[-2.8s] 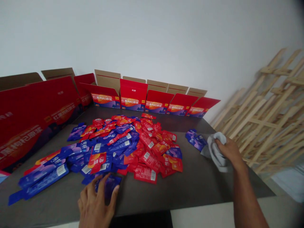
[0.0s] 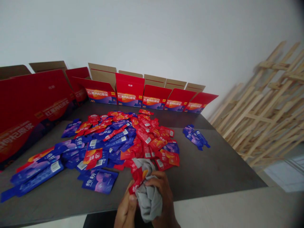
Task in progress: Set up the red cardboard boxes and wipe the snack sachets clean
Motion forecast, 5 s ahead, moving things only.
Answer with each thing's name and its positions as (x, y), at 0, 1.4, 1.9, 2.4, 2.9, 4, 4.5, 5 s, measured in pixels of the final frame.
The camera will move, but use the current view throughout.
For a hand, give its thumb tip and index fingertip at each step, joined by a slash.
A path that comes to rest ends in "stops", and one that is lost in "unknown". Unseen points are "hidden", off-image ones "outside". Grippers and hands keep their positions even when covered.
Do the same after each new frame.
grey cloth: (149, 194) (145, 204) (138, 210) (145, 212) (155, 207) hidden (212, 178) (162, 189)
red snack sachet: hidden (131, 193) (130, 189) (129, 186) (140, 182) (210, 142) stops
right hand: (148, 194)/(146, 187) (140, 210)/(138, 198) (129, 221)/(129, 207) (135, 220)/(133, 210) (142, 209)/(141, 202) unknown

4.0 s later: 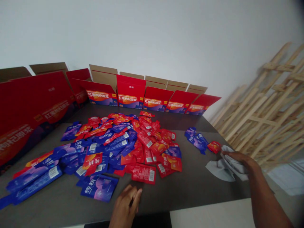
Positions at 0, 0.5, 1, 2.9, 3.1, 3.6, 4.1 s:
grey cloth: hidden (217, 186) (164, 197) (142, 212) (150, 215) (141, 218) (147, 215)
red snack sachet: (144, 174) (144, 174) (143, 175) (129, 187) (139, 190) (125, 190) (131, 189)
left hand: (141, 189)/(137, 209) (135, 180)/(132, 180) (131, 175)/(132, 181) (123, 194)/(135, 180) (131, 198)/(142, 184) (120, 188)/(129, 177) (124, 187)/(131, 183)

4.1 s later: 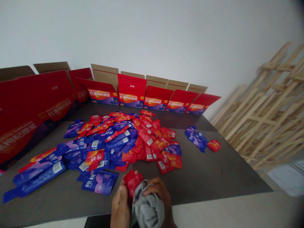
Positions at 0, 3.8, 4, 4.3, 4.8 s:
grey cloth: (148, 208) hidden hidden (207, 177) (197, 178)
red snack sachet: (132, 182) (213, 147) stops
red snack sachet: (174, 161) (174, 161) (174, 161) (171, 163) (164, 164)
left hand: (125, 182)/(132, 179) (158, 172)/(167, 165) (162, 175)/(169, 165) (159, 180)/(166, 168) (148, 170)/(155, 169)

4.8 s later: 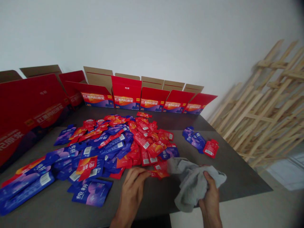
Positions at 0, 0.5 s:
grey cloth: (196, 182) (158, 195)
red snack sachet: (160, 170) (147, 185)
left hand: (144, 177)/(151, 175) (143, 181)/(144, 173)
right hand: (203, 172)/(202, 169) (151, 194)/(152, 189)

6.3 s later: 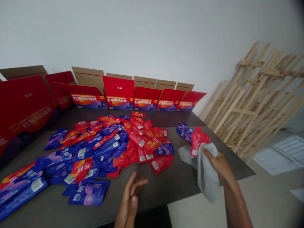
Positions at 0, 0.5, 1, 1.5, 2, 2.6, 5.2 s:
grey cloth: (206, 170) (200, 144) (210, 165) (179, 196) (164, 195) (147, 194) (155, 198)
red snack sachet: (196, 142) (192, 132) (195, 136) stops
red snack sachet: (161, 164) (161, 164) (161, 164) (162, 165) (158, 169) (135, 172) (131, 203)
left hand: (132, 192)/(135, 173) (132, 191)/(133, 175) (150, 194)/(154, 182) (159, 179)/(163, 170) (154, 176)/(152, 162) (132, 182)/(130, 167) (131, 195)/(131, 177)
right hand: (202, 149)/(201, 154) (195, 132)/(198, 136) (198, 149)/(201, 152) (179, 188)/(172, 180) unknown

